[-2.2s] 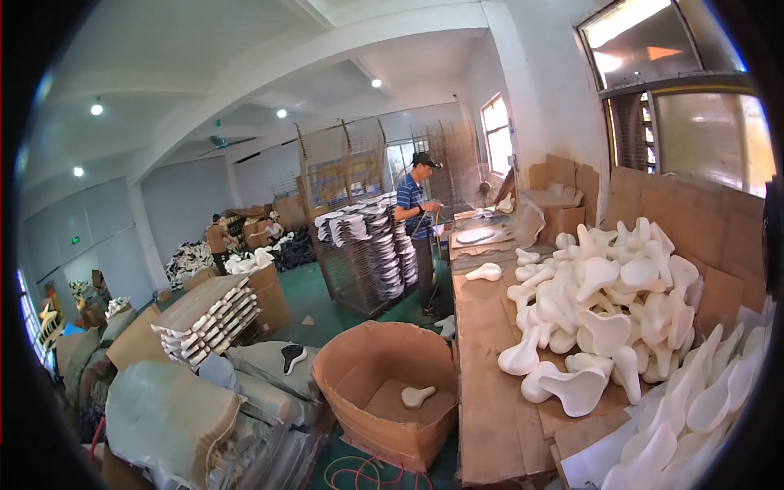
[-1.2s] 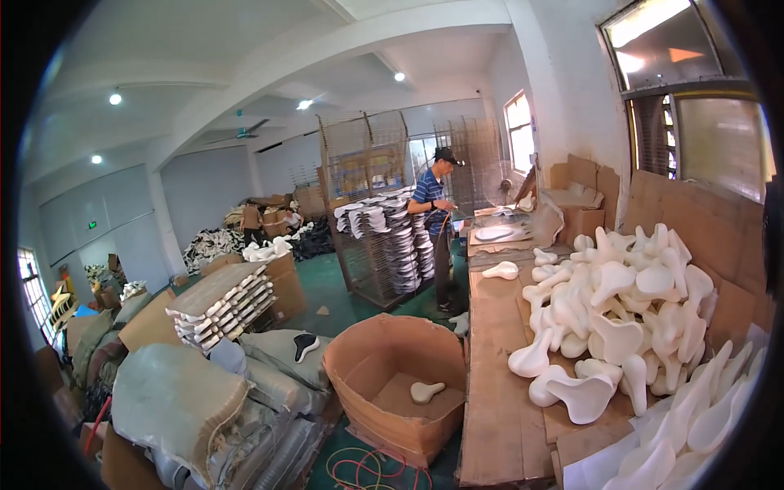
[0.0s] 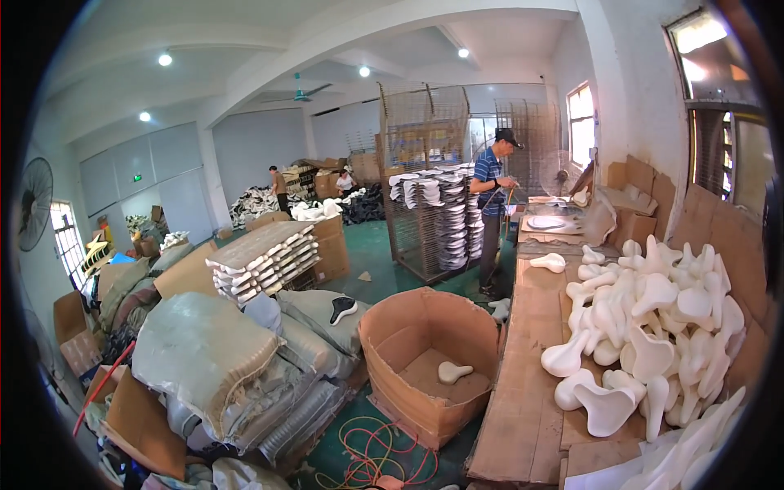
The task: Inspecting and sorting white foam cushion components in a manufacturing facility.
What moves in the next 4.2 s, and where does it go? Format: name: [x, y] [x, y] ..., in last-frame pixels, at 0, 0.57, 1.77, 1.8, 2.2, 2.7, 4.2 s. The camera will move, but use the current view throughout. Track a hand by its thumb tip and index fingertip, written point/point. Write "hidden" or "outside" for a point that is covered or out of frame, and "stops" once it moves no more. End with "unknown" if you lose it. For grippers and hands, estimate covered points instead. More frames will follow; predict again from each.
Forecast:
white foam saddle cushion: hidden hidden [666, 483] [666, 483] [666, 483] [663, 483] [698, 381]
left hand: [406, 482]/outside [400, 484]/[398, 489] [483, 436]/[486, 433] [503, 435]/[505, 432] outside/[592, 489] outside [635, 418]/[636, 417]

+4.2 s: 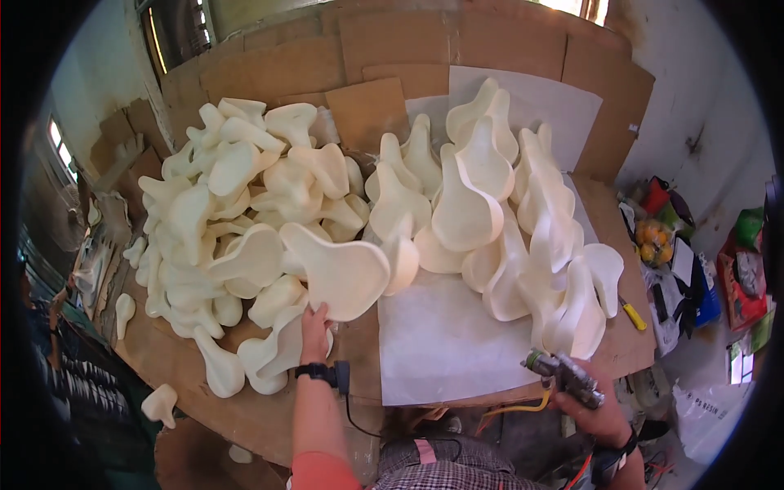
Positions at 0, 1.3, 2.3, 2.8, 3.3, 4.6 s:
metal spray gun: [566, 377] [551, 377] [694, 400] [701, 386] [683, 390] [696, 328]
white foam saddle cushion: [399, 260] [335, 274] hidden hidden hidden hidden
white foam saddle cushion: [581, 316] [581, 316] [591, 322] [514, 310] hidden hidden
white foam saddle cushion: hidden hidden hidden [639, 331] [611, 320] hidden
left hand: [327, 303]/[326, 296] [297, 308]/[299, 300] [544, 348]/[529, 320] [469, 354]/[457, 328] [545, 337]/[537, 321] [527, 252]/[507, 240]
right hand: [560, 399]/[564, 363] [542, 401]/[545, 362] [692, 417]/[692, 390] [698, 400]/[697, 379] [682, 404]/[680, 383] [697, 342]/[694, 319]

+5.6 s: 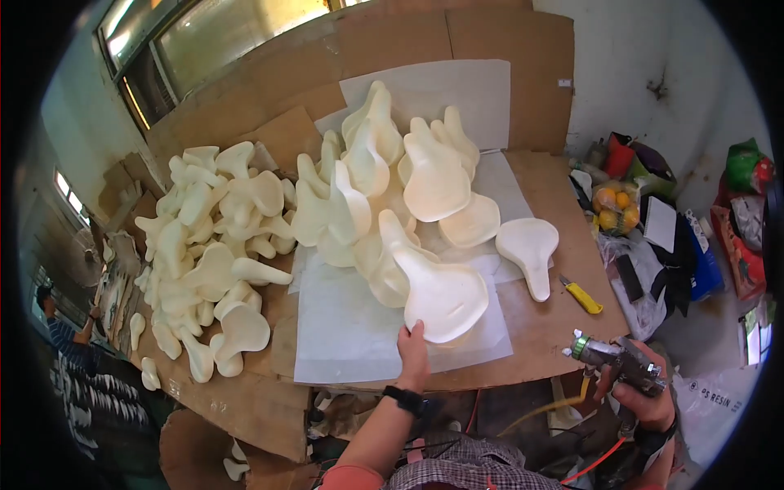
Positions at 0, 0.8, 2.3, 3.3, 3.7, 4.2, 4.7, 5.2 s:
metal spray gun: [619, 361] [595, 332] [459, 313] [377, 269] [388, 273] [469, 291] [534, 288] [536, 309]
white foam saddle cushion: [441, 292] [333, 321] [152, 423] hidden hidden hidden hidden hidden
white foam saddle cushion: [349, 206] [349, 206] [349, 206] [337, 219] [305, 192] [381, 164] [366, 170] [458, 193]
left hand: [423, 323]/[417, 315] [333, 359]/[319, 338] [280, 313]/[276, 307] [327, 246]/[321, 243] [296, 221]/[296, 211] [362, 183]/[353, 172] [348, 193]/[352, 186] [427, 206]/[422, 191]
right hand: [619, 395]/[614, 348] [585, 359]/[583, 332] [447, 342]/[458, 306] [344, 294]/[395, 257] [361, 299]/[395, 264] [434, 309]/[479, 278] [515, 306]/[532, 282] [526, 331]/[535, 305]

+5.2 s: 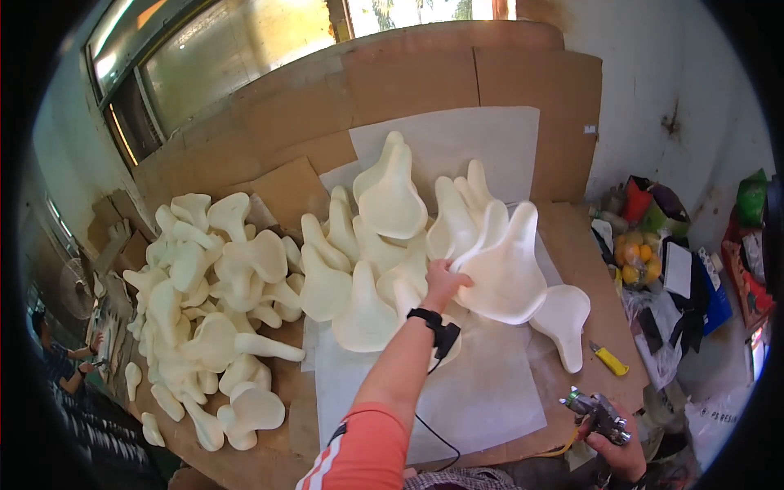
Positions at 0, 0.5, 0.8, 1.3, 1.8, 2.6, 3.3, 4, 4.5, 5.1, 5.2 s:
metal spray gun: [598, 414] [594, 388] [583, 395] [539, 387] [449, 390] [485, 402] [409, 360] [511, 335] [592, 331] [584, 339] [580, 337]
white foam saddle cushion: [502, 272] [298, 310] [444, 329] [366, 430] [171, 471] hidden hidden hidden hidden hidden hidden
white foam saddle cushion: [364, 316] [364, 316] [364, 316] [364, 316] [364, 316] [366, 316] [275, 323] [336, 285] [333, 221] [395, 198] [404, 209]
left hand: [465, 282]/[458, 264] [284, 351]/[287, 327] [402, 354]/[402, 337] [383, 392]/[364, 381] outside [355, 321]/[347, 310] [273, 349]/[269, 342] [325, 313]/[326, 305] [322, 257]/[325, 246] [378, 232]/[384, 220] [390, 244]/[395, 234]
right hand: [590, 439]/[594, 407] [587, 412]/[584, 380] [577, 417]/[575, 393] [538, 401]/[533, 398] [447, 411]/[437, 385] [475, 428]/[486, 386] [401, 380]/[419, 341] [480, 371]/[522, 329] [570, 359]/[591, 322] [576, 354]/[579, 336] [572, 354]/[573, 335]

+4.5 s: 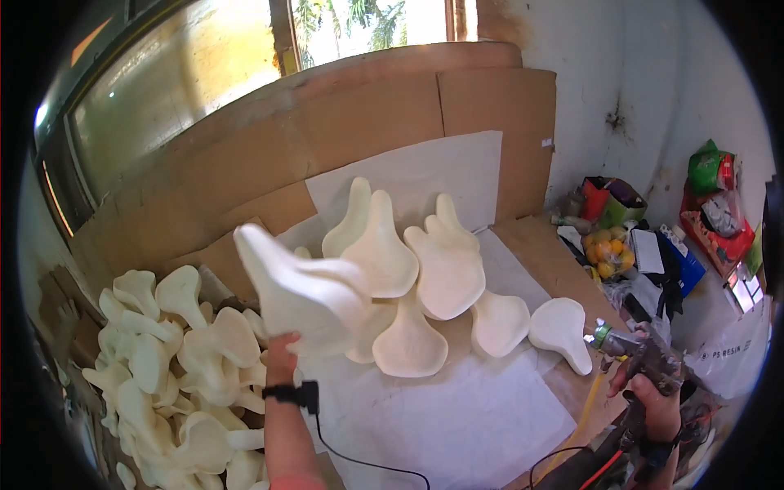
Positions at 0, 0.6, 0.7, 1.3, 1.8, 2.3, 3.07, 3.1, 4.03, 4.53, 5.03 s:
metal spray gun: [637, 353] [608, 353] [602, 353] [529, 398] [436, 463] [459, 455] outside outside hidden hidden hidden
white foam saddle cushion: [306, 300] [380, 259] [389, 270] [353, 363] hidden hidden hidden hidden hidden hidden hidden
left hand: [296, 339]/[295, 323] [355, 300]/[356, 283] [370, 310]/[370, 295] [357, 389]/[327, 360] unknown
right hand: [630, 383]/[630, 345] [608, 370]/[600, 352] [602, 370]/[593, 353] [535, 406]/[527, 402] [445, 474]/[431, 465] [468, 469]/[442, 451] outside outside [420, 471]/[415, 470] [447, 402]/[443, 401] [412, 469]/[410, 462]

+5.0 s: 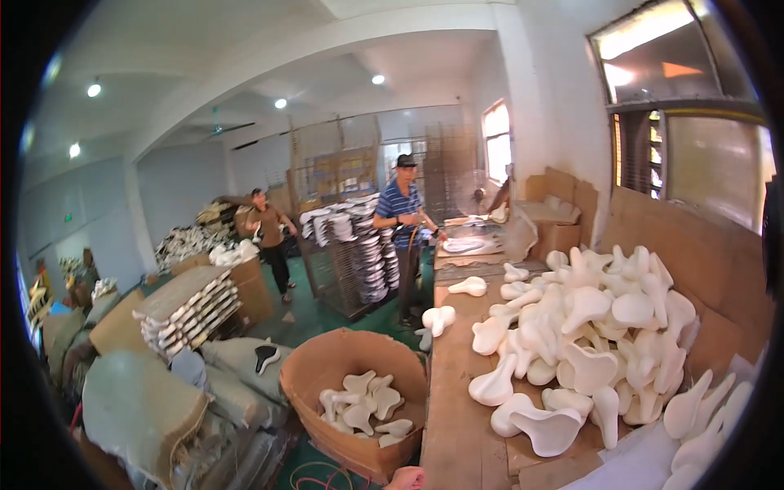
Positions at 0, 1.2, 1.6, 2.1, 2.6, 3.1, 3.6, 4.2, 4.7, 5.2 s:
left hand: [423, 470]/[426, 470] [382, 425]/[381, 422] [387, 438]/[388, 436] [406, 448]/[407, 447] [427, 454]/[428, 453] [440, 454]/[441, 455] [446, 447]/[432, 431] [472, 370]/[441, 337] [496, 365]/[471, 333] [539, 440]/[542, 436]

